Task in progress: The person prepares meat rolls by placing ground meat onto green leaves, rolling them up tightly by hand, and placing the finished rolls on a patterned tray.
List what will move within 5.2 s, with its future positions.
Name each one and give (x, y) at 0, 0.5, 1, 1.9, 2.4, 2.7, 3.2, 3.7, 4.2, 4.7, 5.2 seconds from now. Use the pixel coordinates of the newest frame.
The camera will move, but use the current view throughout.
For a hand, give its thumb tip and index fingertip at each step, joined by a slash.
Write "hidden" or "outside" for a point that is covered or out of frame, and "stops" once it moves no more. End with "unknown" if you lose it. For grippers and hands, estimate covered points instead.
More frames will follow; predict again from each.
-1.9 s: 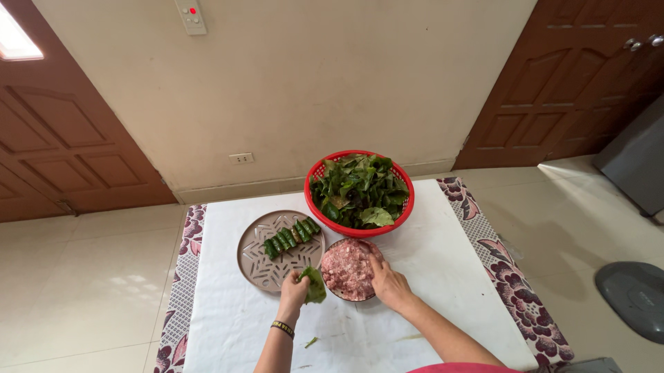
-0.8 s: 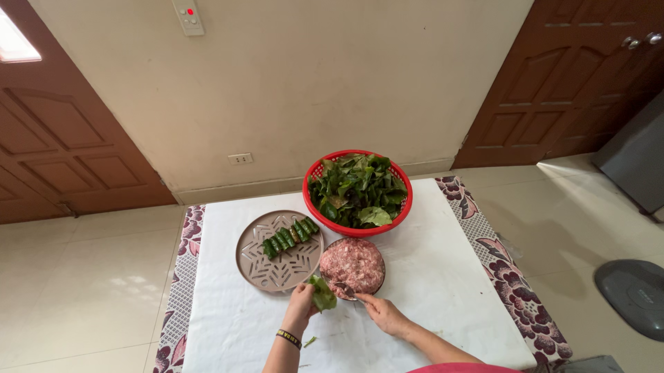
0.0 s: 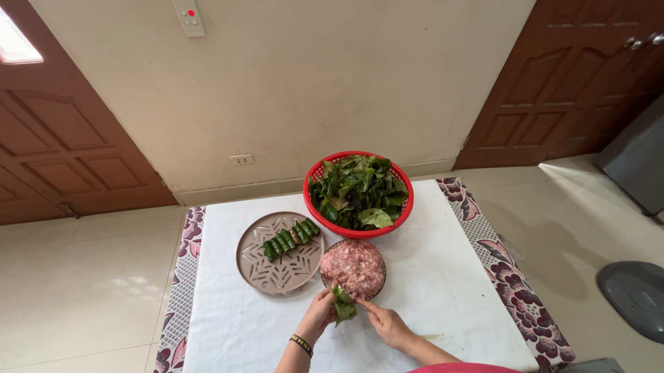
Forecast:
metal spoon: (355, 298) (369, 267) (362, 256) (350, 250) stops
green wrapping leaf: (343, 305) (340, 271) (347, 270) (351, 273) (352, 275) (351, 272) (349, 266) (341, 265) (350, 271) stops
left hand: (336, 292)/(343, 290) (336, 263)/(340, 261) (343, 259)/(350, 251) (345, 257)/(354, 259) (349, 257)/(357, 259) (348, 256)/(354, 254) (350, 254)/(351, 249) (339, 256)/(342, 250) (345, 256)/(350, 250) (350, 259)/(353, 251) (345, 255)/(354, 250)
right hand: (364, 310)/(353, 292) (380, 279)/(370, 267) (376, 274)/(366, 259) (352, 259)/(350, 251) (355, 263)/(353, 254) (356, 262)/(355, 249) (357, 260)/(357, 252) (360, 272)/(356, 258) (356, 259)/(352, 250) (359, 255)/(355, 251) (362, 260)/(351, 251)

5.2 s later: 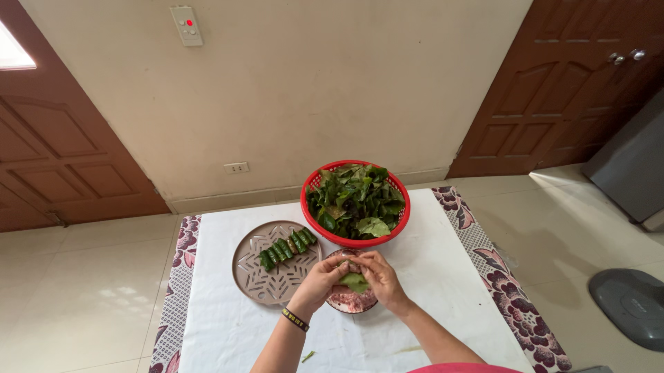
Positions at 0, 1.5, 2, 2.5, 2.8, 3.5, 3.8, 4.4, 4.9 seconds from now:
green wrapping leaf: (354, 280) (347, 266) (336, 259) (250, 259) (253, 259) (263, 258) stops
pale green leaf: (372, 227) (372, 227) (372, 227) (372, 227) (372, 227) (372, 227) (367, 226) (328, 267) (312, 266)
left hand: (346, 264)/(354, 259) (349, 269)/(348, 265) (329, 263)/(333, 263) (253, 259)/(248, 260) (260, 258)/(254, 258) (268, 256)/(261, 255) (318, 244)/(306, 229) (328, 262)/(329, 262) (310, 257)/(311, 259)
right hand: (362, 269)/(352, 261) (357, 266)/(354, 263) (340, 272)/(341, 265) (332, 290)/(325, 275) (334, 291)/(327, 276) (379, 231)/(384, 217) (370, 229)/(364, 216) (349, 224)/(346, 219) (333, 209)/(335, 209)

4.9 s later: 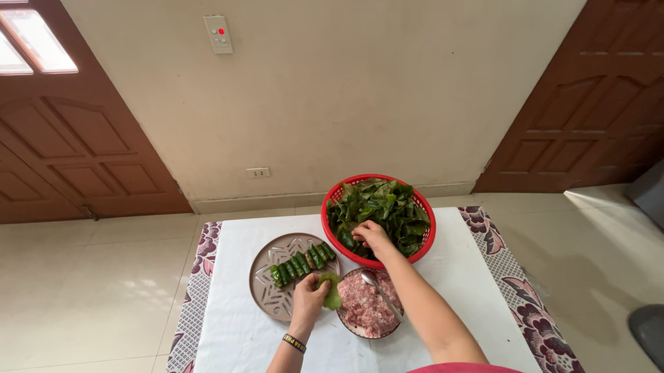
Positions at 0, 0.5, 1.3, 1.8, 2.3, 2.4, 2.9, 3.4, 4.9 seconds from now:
metal spoon: (382, 293) (382, 293) (382, 293) (382, 293) (382, 293) (382, 293) (382, 293) (382, 293) (376, 309)
pale green leaf: (330, 290) (335, 280) (358, 297) (371, 302) (369, 299) (369, 299) (369, 307) (370, 309) (330, 303)
green leaf: (356, 234) (350, 233) (361, 283) (374, 287) (368, 284) (369, 284) (369, 293) (370, 295) (329, 293)
left hand: (328, 280)/(329, 282) (332, 269)/(336, 272) (357, 286)/(363, 281) (369, 289)/(376, 279) (369, 288)/(373, 281) (368, 289)/(372, 280) (371, 299)/(375, 282) (372, 301)/(374, 288) (326, 293)/(329, 290)
right hand: (355, 228)/(356, 228) (347, 230)/(351, 229) (372, 281)/(363, 271) (379, 268)/(377, 267) (373, 278)/(375, 267) (371, 281)/(373, 270) (373, 281)/(372, 275) (371, 284)/(379, 281) (387, 321)/(380, 298)

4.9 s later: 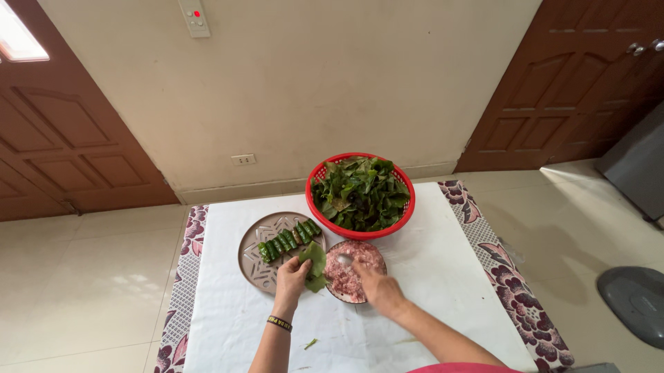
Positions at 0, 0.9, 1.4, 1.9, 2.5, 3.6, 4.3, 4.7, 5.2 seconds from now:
metal spoon: (355, 266) (348, 294) (364, 284) (357, 261) (352, 249) stops
pale green leaf: (313, 266) (311, 276) (326, 280) (334, 277) (345, 280) (345, 280) (344, 277) (351, 283) (349, 277)
green leaf: (313, 260) (311, 270) (327, 274) (335, 273) hidden (345, 272) (346, 270) stops
left hand: (310, 260)/(313, 258) (306, 269)/(309, 269) (324, 272)/(327, 271) (334, 265)/(338, 253) (344, 266)/(346, 256) (346, 264)/(347, 258) (336, 262)/(343, 257) stops
right hand: (367, 281)/(360, 261) (366, 314)/(353, 292) (371, 293)/(361, 282) (369, 277)/(359, 263) (347, 268)/(345, 256) (353, 268)/(351, 260) (361, 266)/(357, 256) (351, 268)/(351, 259) (359, 263)/(355, 254)

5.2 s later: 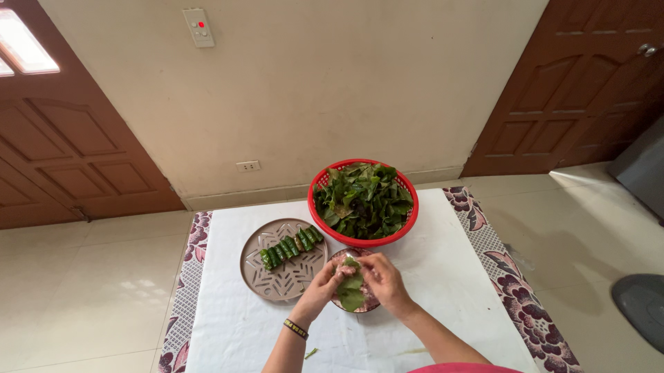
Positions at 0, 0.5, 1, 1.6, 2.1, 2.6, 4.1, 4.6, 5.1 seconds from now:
pale green leaf: (351, 287) (353, 288) (357, 290) (354, 278) (352, 262) (354, 267) (252, 261) (259, 259) (260, 256)
green leaf: (353, 279) (355, 280) (358, 284) (355, 277) (353, 262) (354, 267) hidden hidden hidden
left hand: (342, 273)/(348, 265) (347, 273)/(351, 262) (353, 275)/(355, 270) (342, 268)/(349, 264) (349, 272)/(348, 270) (349, 273)/(348, 269) (257, 256)/(253, 256) (259, 259)/(258, 258) (292, 258)/(280, 247)
right hand: (361, 273)/(357, 263) (361, 270)/(362, 268) (360, 271)/(361, 266) (356, 285)/(350, 271) (358, 270)/(355, 267) (356, 270)/(355, 268) (346, 298)/(338, 284) (354, 277)/(347, 268) (372, 200)/(370, 186)

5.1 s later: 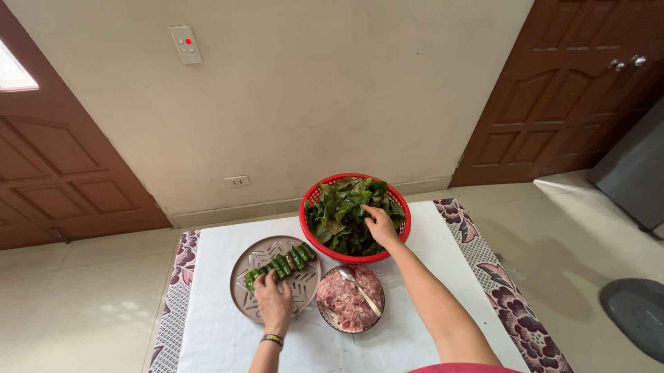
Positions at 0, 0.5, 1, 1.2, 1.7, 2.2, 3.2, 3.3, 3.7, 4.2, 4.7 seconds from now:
broad glossy green leaf: (363, 212) (368, 218) (357, 239) (360, 236) (355, 235) (340, 247) (313, 258) (320, 258) (360, 269) (323, 306) (226, 356)
small dark green leaf: hidden hidden hidden hidden hidden hidden (373, 237) (371, 237) (356, 250) (350, 267) (330, 285)
left hand: (284, 280)/(271, 269) (317, 269)/(317, 262) (352, 244)/(353, 243) (349, 244)/(348, 243) (339, 240)/(339, 240) (342, 248)/(348, 248) (315, 265)/(302, 246) (318, 263)/(313, 242) (357, 265)/(353, 264) (333, 317)/(326, 314) (338, 285)/(336, 286)
right hand: (365, 217)/(363, 203) (376, 234)/(374, 229) (365, 253)/(366, 238) (366, 237)/(364, 239) (369, 243)/(364, 240) (347, 268)/(344, 262) (374, 231)/(375, 232) (373, 233)/(374, 234) (363, 242)/(363, 243) (362, 250)/(363, 251) (343, 281)/(342, 276)

